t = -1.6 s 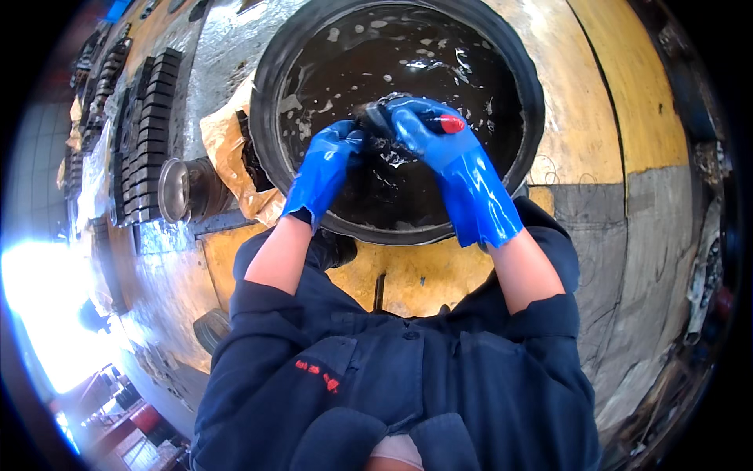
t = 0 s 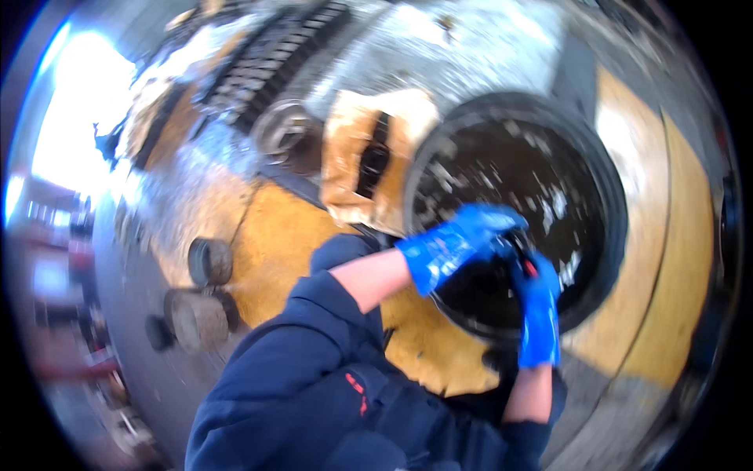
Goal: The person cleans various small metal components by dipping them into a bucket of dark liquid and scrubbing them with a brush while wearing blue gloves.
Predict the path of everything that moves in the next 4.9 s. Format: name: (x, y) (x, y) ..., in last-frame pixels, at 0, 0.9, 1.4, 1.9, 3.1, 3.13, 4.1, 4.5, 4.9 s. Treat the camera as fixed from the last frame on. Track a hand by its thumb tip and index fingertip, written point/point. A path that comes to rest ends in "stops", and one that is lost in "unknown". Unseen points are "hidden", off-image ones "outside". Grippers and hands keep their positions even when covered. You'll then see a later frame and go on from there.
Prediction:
brush with red-tipped black handle: (522, 254) (537, 250) (498, 254) (524, 260) (533, 253) (537, 253) (514, 300) stops
black metal ring: (506, 241) (503, 232) (494, 227) (502, 231) (492, 219) (496, 220) (503, 213) (499, 222) (500, 226)
left hand: (509, 245)/(521, 225) (500, 239)/(498, 230) (492, 233)/(491, 226) (492, 231)/(493, 225) (485, 209)/(488, 211) (486, 209)/(490, 211) (507, 217)/(506, 202) (504, 227)/(509, 222) (503, 232)/(503, 232)
right hand: (512, 261)/(517, 252) (532, 238)/(523, 241) (496, 246)/(502, 240) (525, 247)/(509, 247) (528, 243)/(528, 236) (531, 244)/(532, 238) (504, 299)/(512, 301) stops

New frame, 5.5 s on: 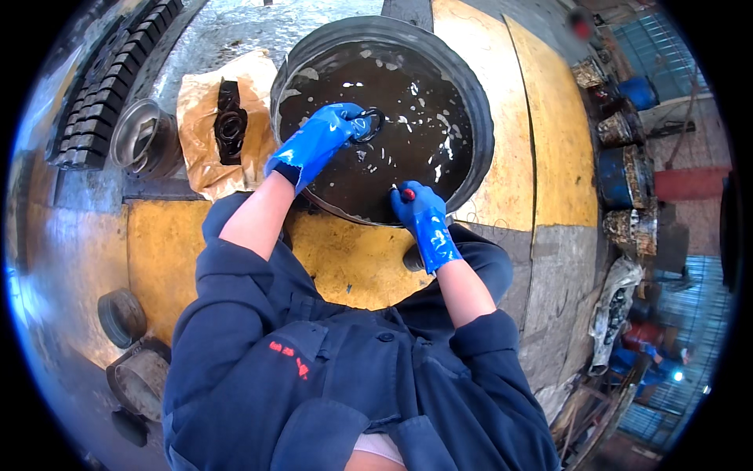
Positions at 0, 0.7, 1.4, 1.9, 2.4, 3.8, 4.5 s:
brush with red-tipped black handle: (404, 193) (409, 196) (404, 198) (394, 190) (430, 148) (445, 114) (420, 134)
left hand: (373, 125)/(370, 131) (373, 125)/(368, 128) (215, 79)/(210, 75) (314, 89)/(293, 66) (373, 161)/(359, 137) (389, 169)/(388, 158) (356, 139)/(353, 137)
right hand: (394, 191)/(402, 193) (397, 191)/(404, 191) (395, 193)/(404, 196) (389, 189)/(396, 190) (428, 143)/(424, 147) (443, 115)/(440, 118) (416, 133)/(414, 137)

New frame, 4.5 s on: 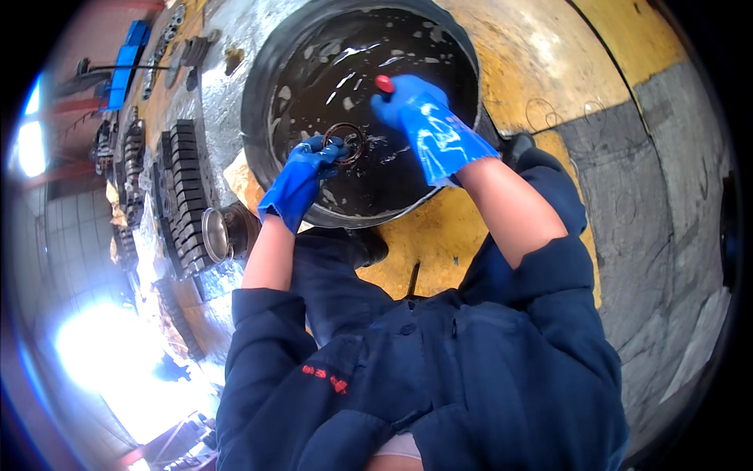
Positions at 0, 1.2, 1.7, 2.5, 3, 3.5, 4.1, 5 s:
brush with red-tipped black handle: (386, 93) (361, 128) (378, 127) (360, 128) (380, 128) (374, 133) (382, 128) (348, 127)
copper-brown ring: (344, 142) (341, 141) (335, 144) (334, 146) (337, 134) (345, 126) (354, 147) (330, 135)
left hand: (337, 146)/(341, 141) (340, 148)/(345, 138) (333, 148)/(335, 140) (328, 147)/(333, 139) (336, 139)/(336, 130) (331, 132)/(337, 120) (348, 144)/(355, 139) (328, 139)/(338, 134)
right hand: (375, 100)/(388, 99) (349, 132)/(356, 129) (366, 130)/(379, 133) (351, 134)/(356, 130) (364, 125)/(372, 132) (351, 134)/(368, 142) (377, 131)/(387, 123) (338, 129)/(341, 124)

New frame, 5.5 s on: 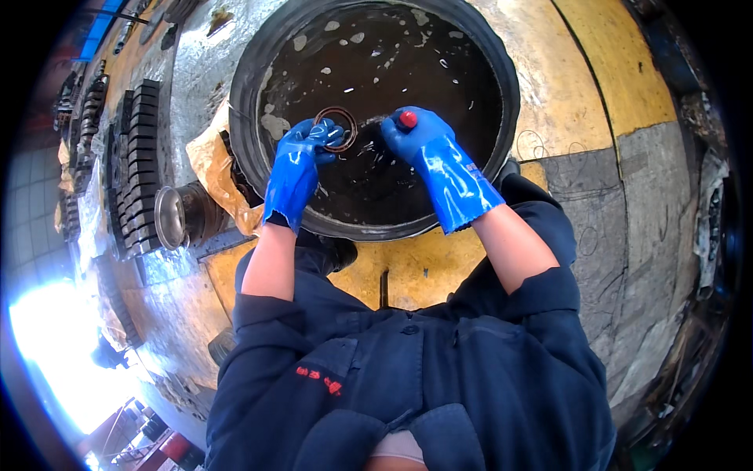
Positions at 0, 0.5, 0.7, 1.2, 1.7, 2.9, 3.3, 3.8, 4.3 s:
brush with red-tipped black handle: (394, 124) (378, 122) (385, 120) (390, 130) (371, 136) (395, 123) (394, 127) (383, 142) (395, 112)
copper-brown ring: (334, 130) (341, 132) (337, 131) (338, 127) (343, 127) (346, 122) (347, 112) (359, 135) (330, 118)
left hand: (325, 125)/(333, 122) (341, 127)/(345, 126) (331, 123)/(337, 124) (336, 123)/(337, 120) (343, 123)/(347, 122) (346, 121)/(347, 117) (329, 113)/(339, 108) (340, 124)/(357, 130) (315, 125)/(329, 121)
right hand: (384, 124)/(394, 127) (366, 127)/(370, 125) (367, 118)/(369, 124) (382, 121)/(380, 133) (358, 138)/(366, 134) (381, 119)/(381, 129) (376, 119)/(379, 131) (384, 146)/(381, 136) (377, 116)/(375, 112)

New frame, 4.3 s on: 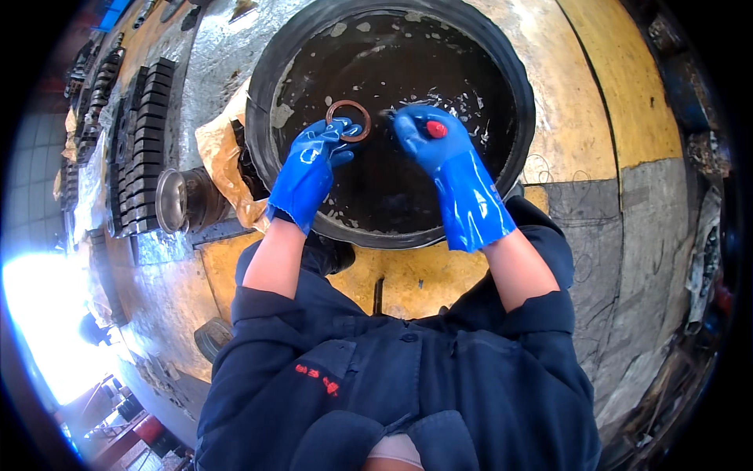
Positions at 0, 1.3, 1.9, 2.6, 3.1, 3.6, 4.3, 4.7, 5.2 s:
brush with red-tipped black handle: (413, 124) (414, 123) (405, 118) (435, 151) (446, 178) (464, 181) (460, 181) (459, 186) (454, 166)
copper-brown ring: (347, 121) (352, 121) (352, 117) (365, 109) (350, 119) (349, 120) (200, 148) hidden hidden
left hand: (332, 127)/(346, 124) (342, 125)/(347, 122) (346, 129)/(345, 120) (348, 119)/(354, 103) (344, 125)/(338, 106) (340, 126)/(341, 111) (198, 147)/(202, 144) (217, 141)/(214, 138) (323, 134)/(304, 106)
right hand: (395, 125)/(393, 121) (404, 118)/(401, 126) (392, 129)/(389, 134) (404, 144)/(396, 145) (438, 174)/(445, 172) (449, 175)/(455, 170) (446, 179)/(451, 170) (446, 179)/(450, 171) (438, 166)/(448, 161)

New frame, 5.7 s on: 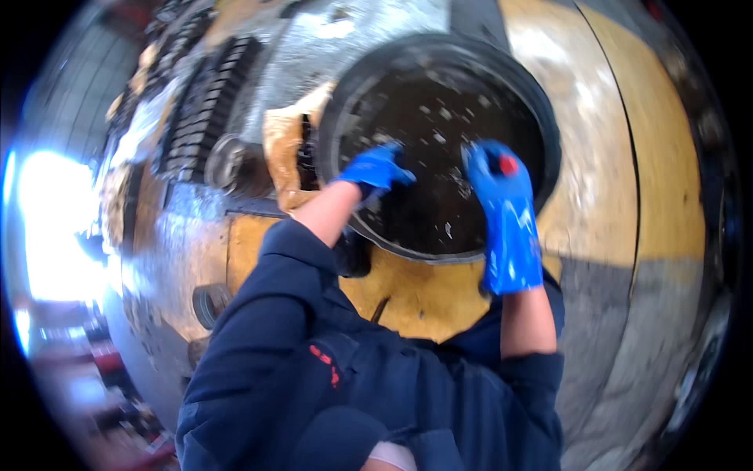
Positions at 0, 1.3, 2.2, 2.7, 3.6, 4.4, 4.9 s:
brush with red-tipped black handle: (492, 161) (493, 134) (478, 140) (420, 159) (432, 169) (437, 172) (476, 171)
copper-brown ring: hidden hidden (427, 196) (391, 161) (407, 156) (407, 164) (436, 161)
left hand: (407, 179)/(397, 150) (416, 207)/(415, 200) (424, 202)/(426, 200) (405, 171)/(416, 161) (396, 158)/(410, 158) (390, 162)/(405, 161) (413, 147)/(426, 152)
right hand: (469, 153)/(471, 154) (489, 129)/(486, 133) (472, 141)/(470, 146) (413, 154)/(414, 150) (425, 166)/(430, 170) (428, 168)/(430, 162) (452, 161)/(454, 167)

